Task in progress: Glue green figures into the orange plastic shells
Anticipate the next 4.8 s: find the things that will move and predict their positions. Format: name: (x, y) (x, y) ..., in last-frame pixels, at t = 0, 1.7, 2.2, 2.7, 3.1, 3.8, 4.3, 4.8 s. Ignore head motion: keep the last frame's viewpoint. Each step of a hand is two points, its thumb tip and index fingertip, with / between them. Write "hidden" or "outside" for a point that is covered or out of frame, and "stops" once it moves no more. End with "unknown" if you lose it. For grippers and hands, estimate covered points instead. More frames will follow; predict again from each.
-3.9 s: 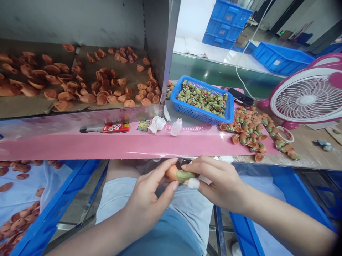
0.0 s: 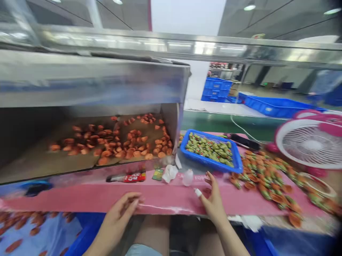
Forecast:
clear glue bottle: (188, 178) hidden (222, 247) (219, 248) (218, 250) (212, 247) (208, 243) (207, 240)
left hand: (135, 201)/(138, 198) (180, 223)/(183, 220) (183, 226)/(186, 223) (183, 228)/(186, 225) (181, 227)/(184, 224) (179, 226)/(183, 222) (181, 227)/(185, 223) (182, 228)/(186, 225)

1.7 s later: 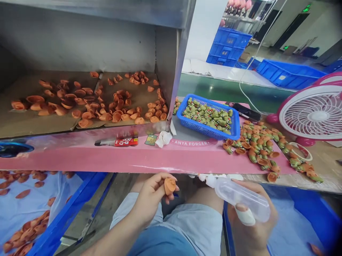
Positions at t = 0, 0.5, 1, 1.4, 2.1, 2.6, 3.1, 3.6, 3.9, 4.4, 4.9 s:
clear glue bottle: hidden (221, 215) (217, 214) (216, 215) (210, 212) (206, 208) (205, 206) (206, 204) (207, 205) (208, 204) (205, 206)

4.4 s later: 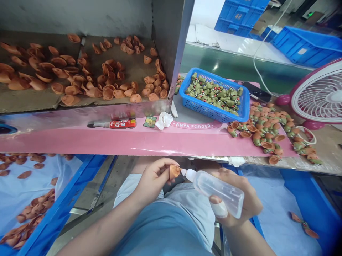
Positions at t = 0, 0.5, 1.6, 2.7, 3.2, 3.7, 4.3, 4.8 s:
orange plastic shell: (174, 171) (174, 171) (172, 169) hidden hidden (161, 164) (184, 171) (185, 173)
green plastic figure: hidden hidden hidden hidden hidden (230, 111) (197, 173) (192, 174)
clear glue bottle: (216, 190) (214, 193) (214, 189) (194, 124) stops
right hand: (208, 195)/(219, 177) (209, 198)/(218, 179) (211, 197)/(216, 177) (189, 133)/(193, 121) (227, 93)/(229, 89) (231, 109)/(226, 102) (206, 179)/(201, 173) (205, 182)/(192, 175)

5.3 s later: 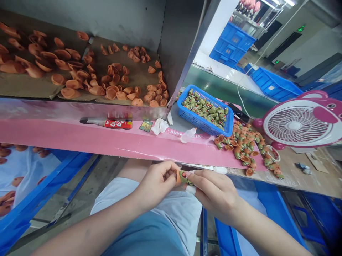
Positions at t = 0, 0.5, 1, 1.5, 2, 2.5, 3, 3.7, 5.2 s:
orange plastic shell: (178, 177) (179, 180) (180, 178) (185, 175) (187, 176) (183, 176) (181, 172) (178, 169) (179, 174)
green plastic figure: (185, 177) (189, 176) (191, 176) (198, 174) (200, 175) (197, 176) (191, 173) (190, 174) (190, 181)
left hand: (179, 175)/(183, 180) (182, 175)/(184, 176) (176, 171)/(180, 165) (177, 194)/(187, 170) (181, 202)/(190, 173) (176, 189)/(186, 170) (173, 176)/(182, 168) (176, 170)/(180, 159) (180, 183)/(181, 159)
right hand: (195, 183)/(186, 177) (199, 183)/(190, 177) (196, 184)/(193, 177) (198, 181)/(200, 174) (201, 184)/(203, 177) (197, 181)/(198, 173) (194, 176)/(196, 174) (191, 181)/(190, 171) (189, 188)/(190, 182)

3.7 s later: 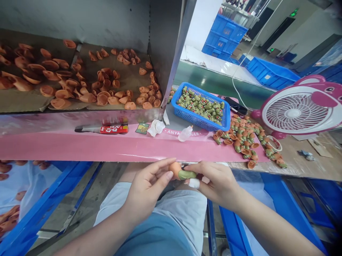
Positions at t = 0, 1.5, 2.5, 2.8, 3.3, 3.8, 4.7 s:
orange plastic shell: (175, 170) (177, 175) (143, 164) (123, 161) (111, 161) (126, 161) (126, 156)
green plastic figure: (187, 174) (189, 181) (156, 164) (137, 156) (127, 154) (133, 154) (142, 153)
crumpled white tissue: (156, 127) (156, 127) (156, 127) (153, 128) (157, 154) (153, 172) (159, 131)
left hand: (173, 171)/(176, 160) (178, 184)/(177, 160) (141, 166)/(143, 168) (120, 165)/(120, 165) (107, 166)/(106, 165) (123, 169)/(124, 167) (121, 158)/(123, 159)
right hand: (188, 182)/(186, 172) (188, 188)/(188, 182) (173, 150)/(168, 140) (158, 135)/(153, 129) (161, 159)/(155, 146) (153, 179)/(143, 154) (165, 169)/(160, 150)

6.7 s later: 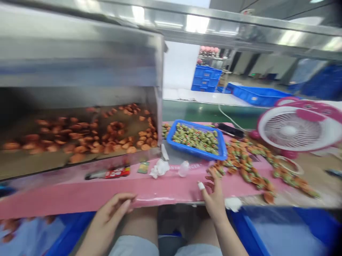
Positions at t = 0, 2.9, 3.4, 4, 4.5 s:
clear glue bottle: (184, 169) hidden hidden (206, 176) (205, 176)
left hand: (131, 201)/(136, 198) (138, 132)/(140, 126) (126, 134)/(130, 130) (134, 135)/(134, 131) (139, 135)/(137, 133)

